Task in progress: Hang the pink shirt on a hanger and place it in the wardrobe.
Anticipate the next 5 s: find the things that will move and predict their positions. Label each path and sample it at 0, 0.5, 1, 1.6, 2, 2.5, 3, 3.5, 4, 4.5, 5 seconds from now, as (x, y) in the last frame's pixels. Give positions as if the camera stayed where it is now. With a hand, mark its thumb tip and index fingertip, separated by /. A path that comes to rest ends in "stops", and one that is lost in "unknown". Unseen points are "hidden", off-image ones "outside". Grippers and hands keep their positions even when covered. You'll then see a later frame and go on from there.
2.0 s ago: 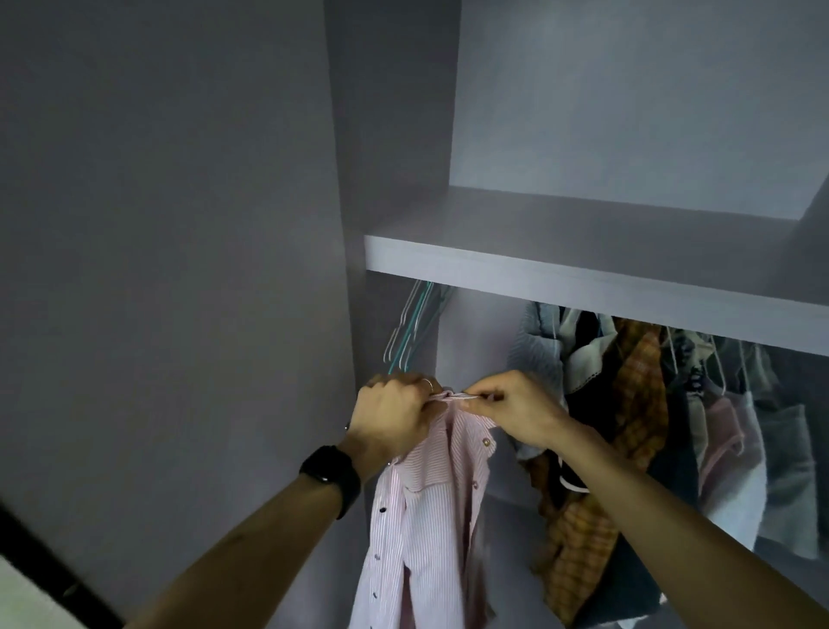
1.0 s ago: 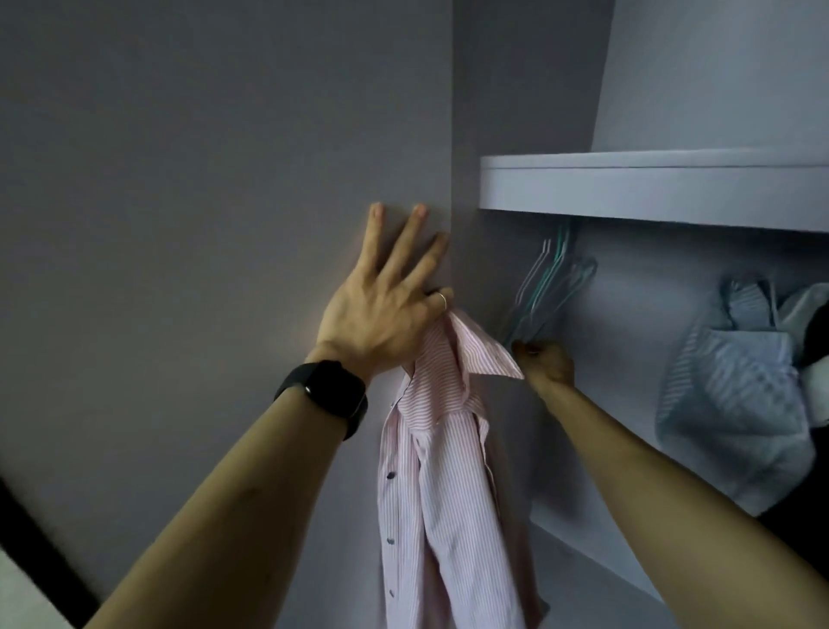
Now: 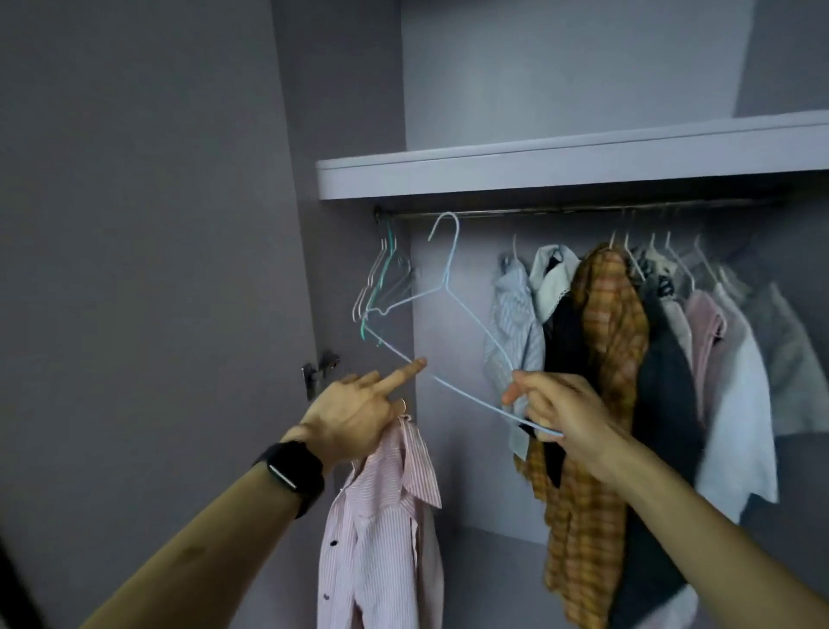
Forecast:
pink striped shirt: (382, 538) outside (531, 488) (549, 475) (474, 563) (535, 502) (540, 410) (508, 349) (495, 373) (495, 384) (533, 375)
light blue wire hanger: (449, 335) (529, 456) (546, 375) (680, 352) (659, 435) (616, 419) (610, 273) (544, 143) (477, 210) (475, 211) (518, 235)
left hand: (398, 413)/(409, 405) (453, 479)/(468, 481) (528, 373)/(516, 381) (433, 294)/(431, 298) (457, 329)/(457, 338) (539, 390)/(551, 384) (550, 250)/(539, 254) (489, 114)/(472, 130) (406, 172)/(398, 176) (392, 176)/(403, 171) (459, 223)/(458, 234)
right hand: (509, 373)/(505, 402) (527, 405)/(516, 416) (520, 401)/(536, 388) (676, 340)/(673, 340) (623, 401)/(629, 434) (578, 353)/(593, 392) (652, 234)/(665, 250) (613, 333)/(618, 354) (613, 206)/(607, 217) (608, 243)/(599, 253) (608, 160)/(605, 172)

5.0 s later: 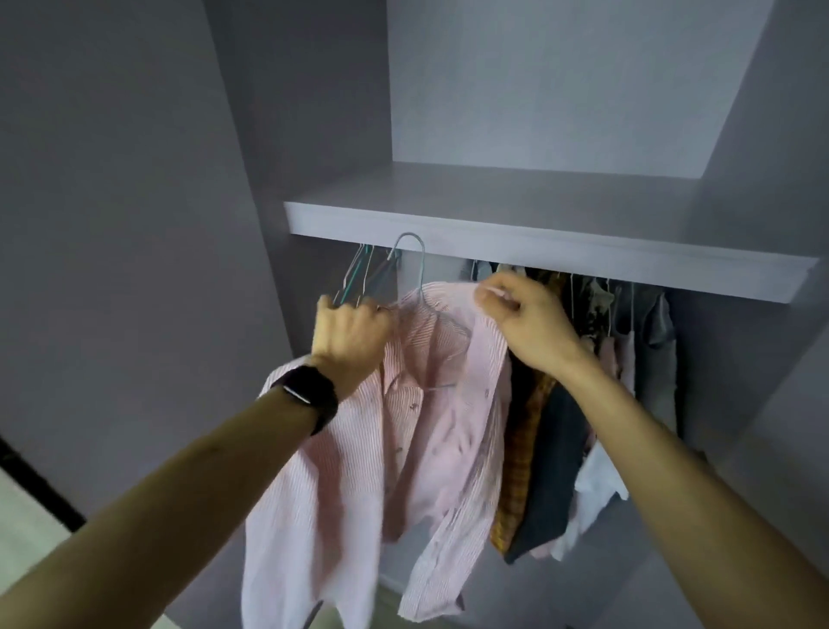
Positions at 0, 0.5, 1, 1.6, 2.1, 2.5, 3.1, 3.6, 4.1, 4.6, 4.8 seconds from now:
pink striped shirt: (395, 454) (427, 429) (410, 463) (430, 459) (425, 444) (408, 456) (378, 485) (367, 496) (381, 501) (398, 500) (399, 488)
light blue wire hanger: (421, 324) (438, 306) (412, 342) (418, 334) (410, 336) (393, 348) (378, 361) (374, 370) (376, 392) (388, 391) (399, 376)
left hand: (373, 319)/(377, 318) (391, 316)/(392, 298) (417, 310)/(405, 315) (418, 306)/(412, 312) (405, 306)/(400, 310) (393, 326)/(387, 331) (379, 339)/(382, 347) (385, 358)/(380, 362) (382, 361)/(379, 369) (399, 366)/(393, 371) (411, 347)/(407, 352)
right hand: (483, 290)/(482, 297) (468, 316)/(475, 312) (452, 329)/(472, 352) (469, 332)/(470, 340) (500, 370)/(495, 360) (536, 357)/(516, 354) (427, 400)/(458, 402) (408, 371)/(407, 365) (433, 399)/(430, 372) (423, 396)/(439, 400) (428, 384)/(441, 385)

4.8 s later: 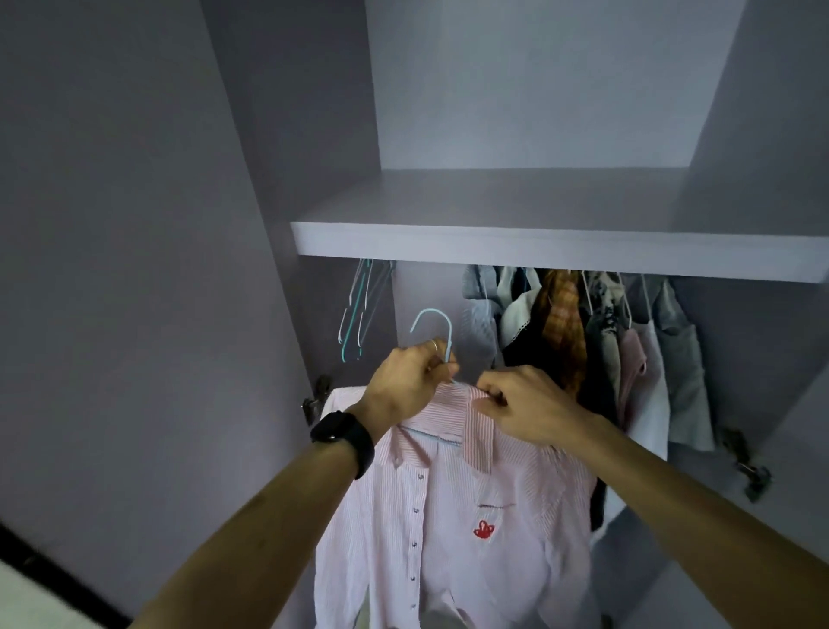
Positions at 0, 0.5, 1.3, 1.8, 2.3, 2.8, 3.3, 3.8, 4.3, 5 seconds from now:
pink striped shirt: (451, 512) (433, 496) (432, 429) (443, 367) (454, 365) (469, 383) stops
light blue wire hanger: (444, 396) (429, 390) (439, 340) (451, 265) (465, 273) (478, 273) hidden hidden hidden hidden
left hand: (454, 364)/(450, 370) (383, 324)/(388, 297) (387, 257)/(382, 222) (389, 253)/(381, 219) (381, 252)/(373, 218) (384, 253)/(378, 218) (385, 281)/(378, 230) (433, 424)/(433, 383) (581, 523)/(607, 494) unknown
right hand: (475, 401)/(488, 401) (448, 408)/(455, 418) (437, 351)/(441, 357) (451, 273)/(462, 275) (469, 284)/(477, 300) (474, 293)/(481, 296) (461, 318)/(470, 309) (530, 458)/(524, 442) (655, 609)/(665, 591) unknown

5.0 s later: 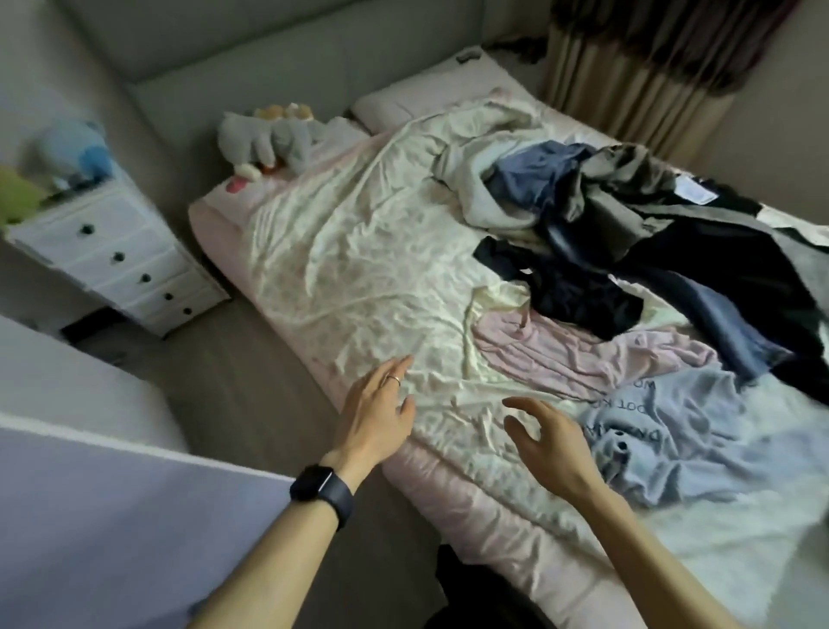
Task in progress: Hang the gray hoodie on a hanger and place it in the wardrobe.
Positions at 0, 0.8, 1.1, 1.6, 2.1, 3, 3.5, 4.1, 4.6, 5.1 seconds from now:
gray hoodie with black lettering: (680, 434) (694, 408) (687, 427) (600, 273) (278, 263) hidden outside hidden hidden hidden
left hand: (409, 397)/(408, 357) (506, 404)/(512, 385) (518, 424)/(518, 409) (530, 282)/(533, 263) (279, 202)/(289, 193) outside outside unknown
right hand: (506, 421)/(501, 406) (612, 453)/(646, 464) (622, 475)/(631, 482) (574, 245)/(575, 242) (341, 264)/(359, 258) outside outside outside unknown

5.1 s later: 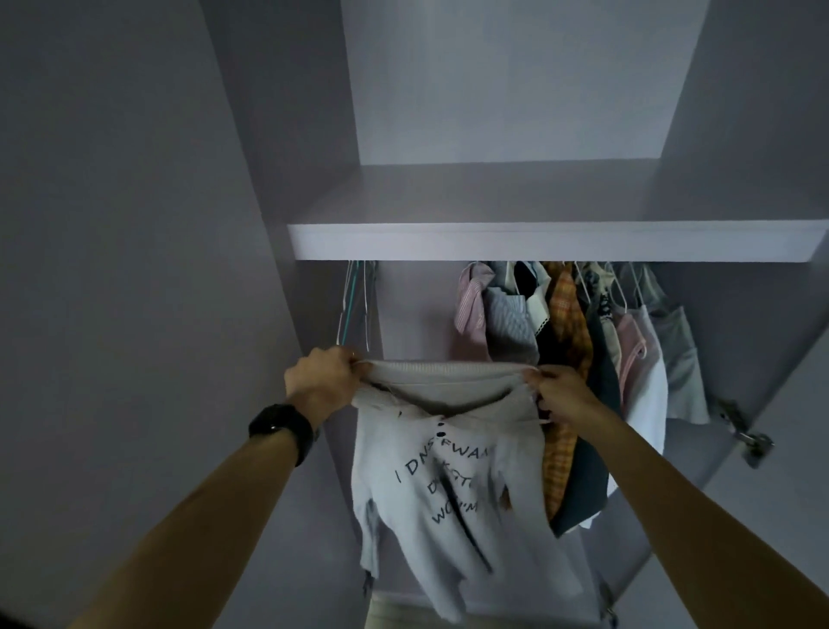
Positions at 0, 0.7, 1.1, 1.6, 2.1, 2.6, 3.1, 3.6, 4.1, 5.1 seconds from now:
gray hoodie with black lettering: (447, 467) (423, 471) (337, 492) (327, 501) (318, 505) (348, 514) (460, 583) (503, 579) (476, 534) (505, 522)
white wire hanger: (367, 309) (367, 309) (367, 309) (369, 297) (386, 289) (452, 365) (455, 415) (473, 430) (498, 419) (501, 439)
left hand: (366, 357)/(357, 361) (323, 394)/(319, 397) (271, 382)/(273, 377) (283, 370)/(277, 354) (275, 385)/(269, 382) (302, 401)/(305, 415) (410, 451)/(417, 426) (412, 460)/(432, 437) (430, 447)/(465, 396) (363, 386)/(365, 388)
right hand: (523, 373)/(522, 392) (472, 388)/(463, 386) (397, 356)/(396, 336) (364, 338)/(373, 331) (402, 292)/(407, 297) (496, 386)/(487, 408) (548, 467)/(571, 491) (509, 460)/(501, 454) (507, 369)/(502, 399) (510, 425)/(526, 439)

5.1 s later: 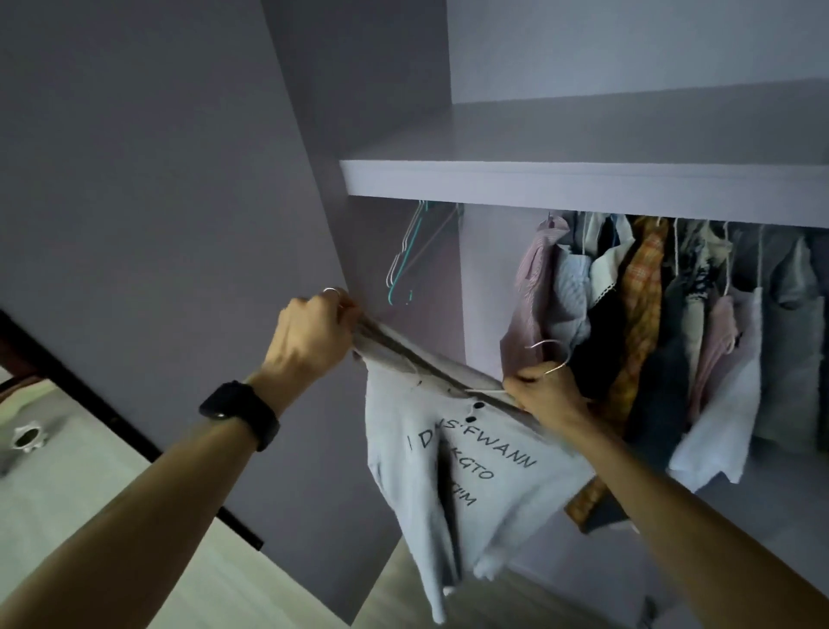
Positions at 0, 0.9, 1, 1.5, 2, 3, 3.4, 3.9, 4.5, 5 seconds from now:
gray hoodie with black lettering: (460, 460) (454, 442) (446, 440) (395, 448) (397, 437) (397, 465) (389, 463) (397, 467) (416, 430) (397, 424)
white wire hanger: (499, 393) (437, 340) (436, 337) (387, 349) (387, 350) (392, 359) (379, 378) (393, 368) (413, 349) (410, 346)
left hand: (345, 308)/(352, 311) (421, 345)/(426, 333) (431, 339)/(429, 331) (401, 333)/(397, 342) (400, 327)/(398, 339) (402, 334)/(404, 343) (385, 358)/(388, 372) (396, 348)/(397, 359) (422, 339)/(425, 346) (435, 333)/(431, 333)
right hand: (507, 380)/(520, 398) (430, 299)/(446, 340) (419, 292)/(433, 332) (475, 367)/(481, 373) (514, 366)/(514, 356) (434, 369)/(459, 350) (500, 366)/(507, 358) (457, 373)/(456, 371) (485, 363)/(494, 352) (483, 386)/(486, 384)

